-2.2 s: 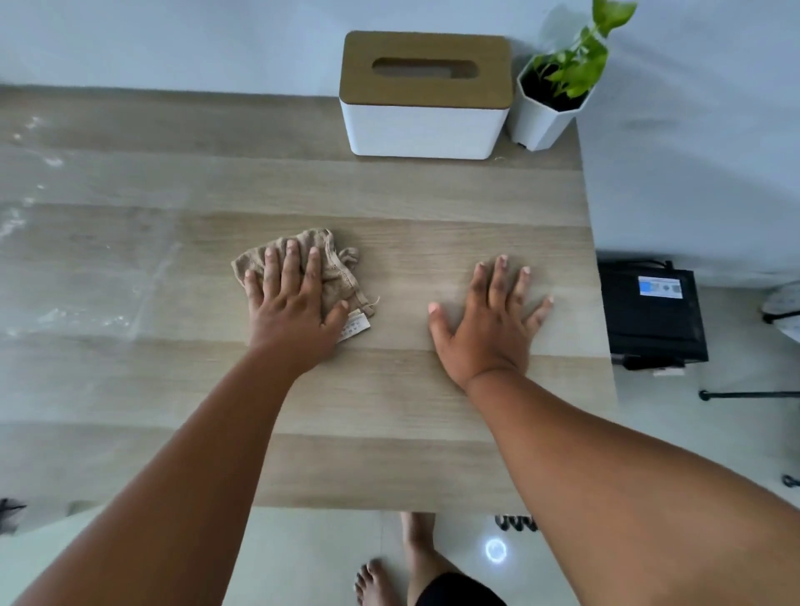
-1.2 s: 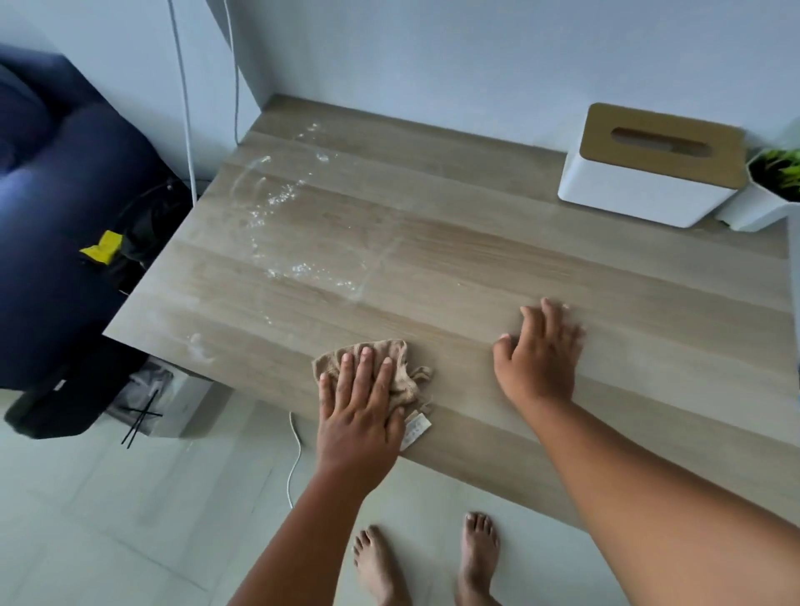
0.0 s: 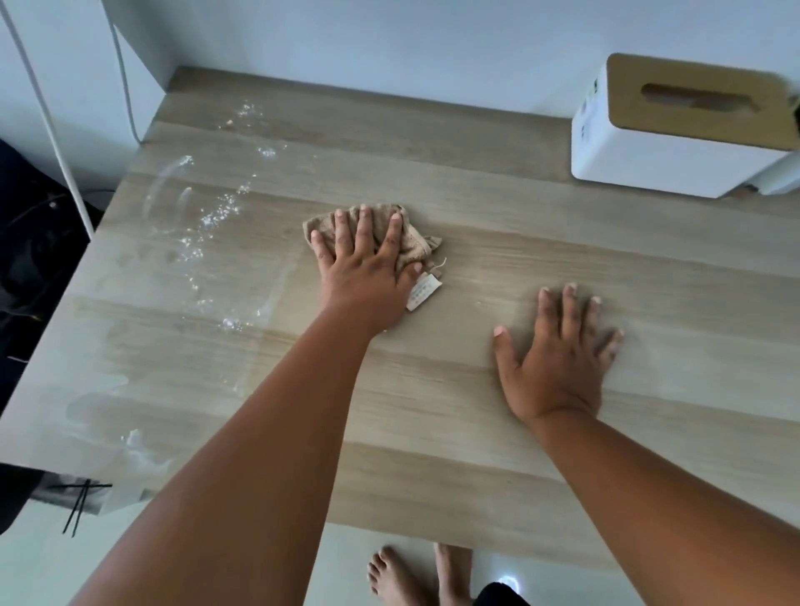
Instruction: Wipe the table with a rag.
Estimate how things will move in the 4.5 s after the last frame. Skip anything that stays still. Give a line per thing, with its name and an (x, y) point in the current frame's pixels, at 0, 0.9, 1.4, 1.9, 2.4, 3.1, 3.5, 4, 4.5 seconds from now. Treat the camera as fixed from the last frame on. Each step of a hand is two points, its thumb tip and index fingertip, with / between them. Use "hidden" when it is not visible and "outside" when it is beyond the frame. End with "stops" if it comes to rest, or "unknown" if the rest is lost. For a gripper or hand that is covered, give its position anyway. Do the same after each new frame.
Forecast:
beige rag with white tag: (372, 250) (330, 309) (384, 199) (455, 276) (349, 200) (471, 266) (381, 164) (521, 188) (492, 256)
left hand: (417, 259)/(392, 214) (391, 329)/(342, 266) (437, 224)/(406, 166) (466, 303)/(476, 257) (402, 217)/(367, 165) (490, 305)/(501, 260) (419, 176)/(400, 137) (541, 199)/(555, 166) (512, 281)/(521, 239)
right hand: (505, 330)/(550, 296) (501, 331)/(546, 298) (501, 329)/(550, 292) (502, 328)/(551, 294) (499, 329)/(547, 292) (502, 328)/(550, 291) (497, 331)/(545, 295) (500, 331)/(548, 296) (520, 336)/(552, 290)

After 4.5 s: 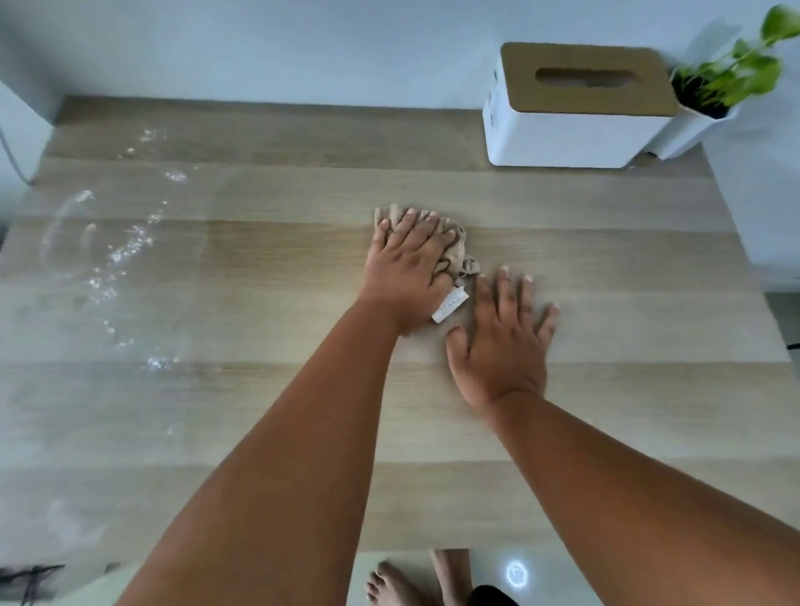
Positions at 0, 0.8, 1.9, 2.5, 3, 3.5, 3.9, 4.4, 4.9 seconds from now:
beige rag with white tag: (422, 252) (300, 463) (31, 496) (69, 432) outside (92, 469) (32, 413) (142, 409) (146, 366)
left hand: (444, 274)/(448, 231) (336, 476)/(315, 407) (110, 486)/(41, 439) (107, 427)/(87, 381) outside (129, 486)/(119, 426) (65, 400)/(42, 364) (173, 430)/(168, 377) (190, 371)/(163, 325)
right hand: (461, 326)/(485, 276) (427, 396)/(446, 343) (273, 387)/(294, 331) (277, 384)/(297, 327) stops

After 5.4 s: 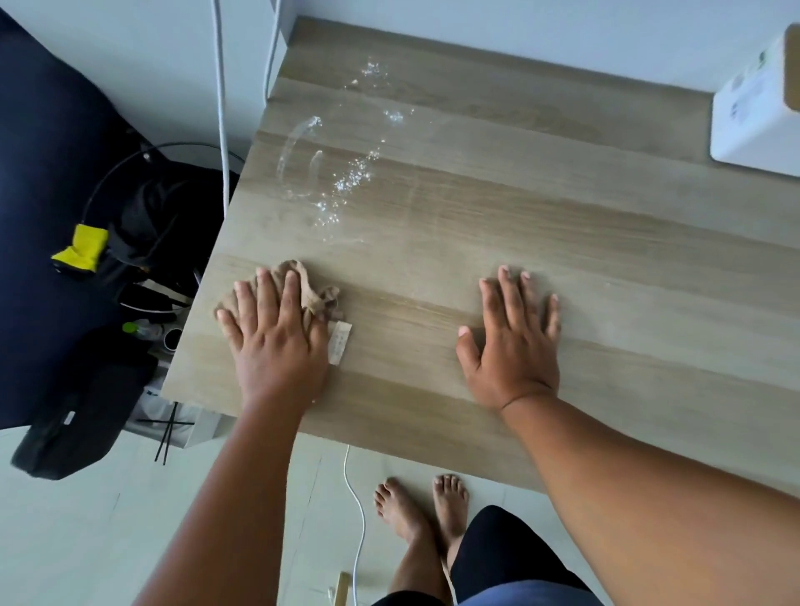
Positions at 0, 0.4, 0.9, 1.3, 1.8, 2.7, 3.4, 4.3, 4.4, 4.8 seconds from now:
beige rag with white tag: (281, 309) (361, 295) (271, 237) (362, 301) (331, 253) (367, 239) (320, 310) (271, 283) (303, 275) (324, 363)
left hand: (315, 320)/(287, 277) (390, 318)/(389, 267) (306, 247)/(288, 203) (377, 332)/(387, 283) (372, 269)/(348, 220) (399, 263)/(386, 207) (353, 336)/(335, 274) (306, 303)/(280, 247) (335, 298)/(310, 240) (349, 399)/(345, 340)

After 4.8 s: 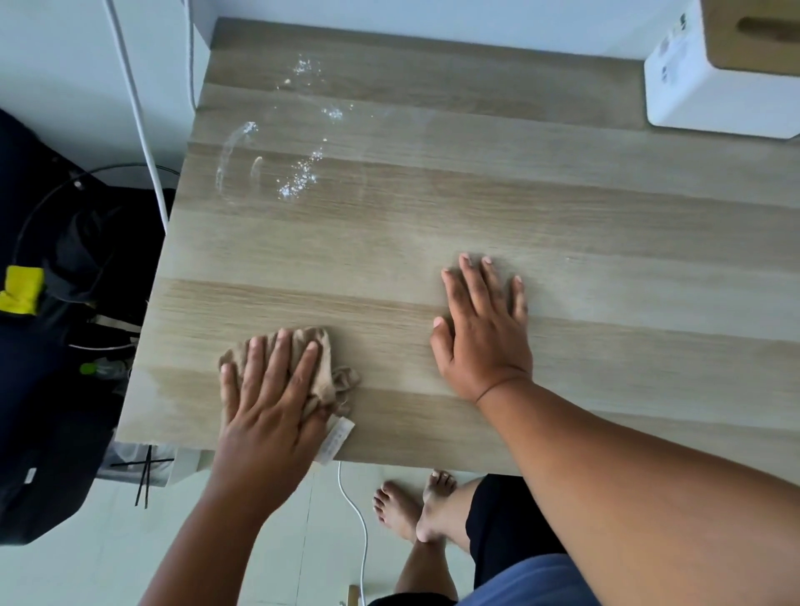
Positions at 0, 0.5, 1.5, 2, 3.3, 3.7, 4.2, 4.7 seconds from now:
beige rag with white tag: (290, 379) (237, 366) (237, 298) (252, 211) (292, 248) (191, 380) (290, 341) (223, 216)
left hand: (321, 411)/(310, 351) (274, 384)/(245, 323) (283, 306)/(239, 260) (309, 228)/(255, 182) (325, 265)/(301, 232) (229, 391)/(206, 371) (342, 344)/(301, 327) (267, 211)/(224, 195)
right hand: (442, 318)/(452, 270) (443, 320)/(454, 272) (435, 240)/(447, 199) (433, 221)/(456, 179) stops

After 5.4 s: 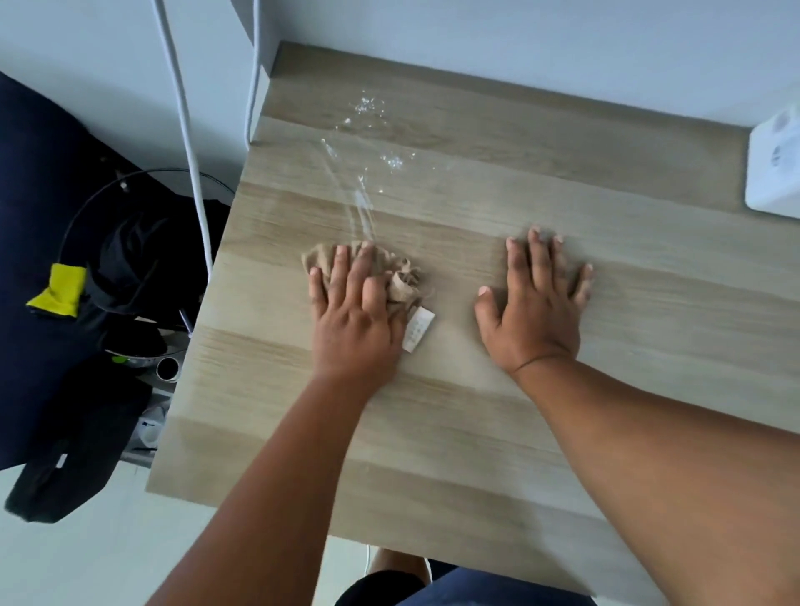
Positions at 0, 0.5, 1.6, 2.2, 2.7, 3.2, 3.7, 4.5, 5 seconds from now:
beige rag with white tag: (366, 287) (340, 218) (348, 143) (388, 288) (368, 162) (373, 176) (342, 165) (352, 208) (384, 89)
left hand: (403, 306)/(378, 276) (376, 226)/(335, 188) (383, 156)/(343, 117) (426, 313)/(411, 266) (416, 169)/(372, 125) (405, 191)/(371, 146) (382, 178)/(347, 135) (372, 231)/(372, 185) (414, 93)/(369, 61)

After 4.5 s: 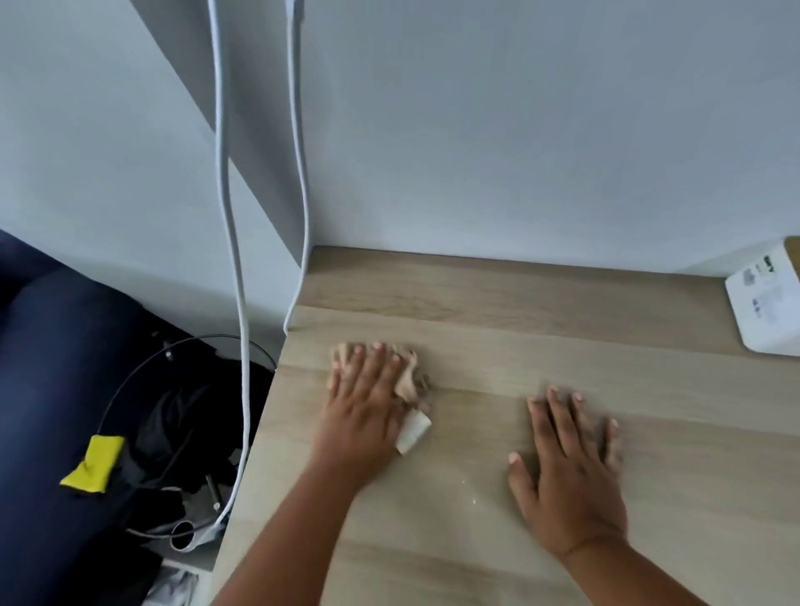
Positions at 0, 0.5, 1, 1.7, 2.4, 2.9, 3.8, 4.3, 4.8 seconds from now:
beige rag with white tag: (379, 384) (398, 275) (375, 374) (329, 581) outside outside outside (575, 476) (538, 442)
left hand: (398, 405)/(394, 360) (423, 277)/(384, 255) (395, 396)/(385, 350) outside/(333, 544) outside outside/(307, 583) (491, 543)/(452, 468) (489, 536)/(438, 458) (487, 537)/(436, 457)
right hand: (517, 463)/(537, 406) (518, 460)/(539, 403) (521, 455)/(539, 402) (528, 453)/(537, 401) (534, 543)/(531, 481) outside outside/(609, 578) (558, 473)/(558, 452) (520, 442)/(519, 413)

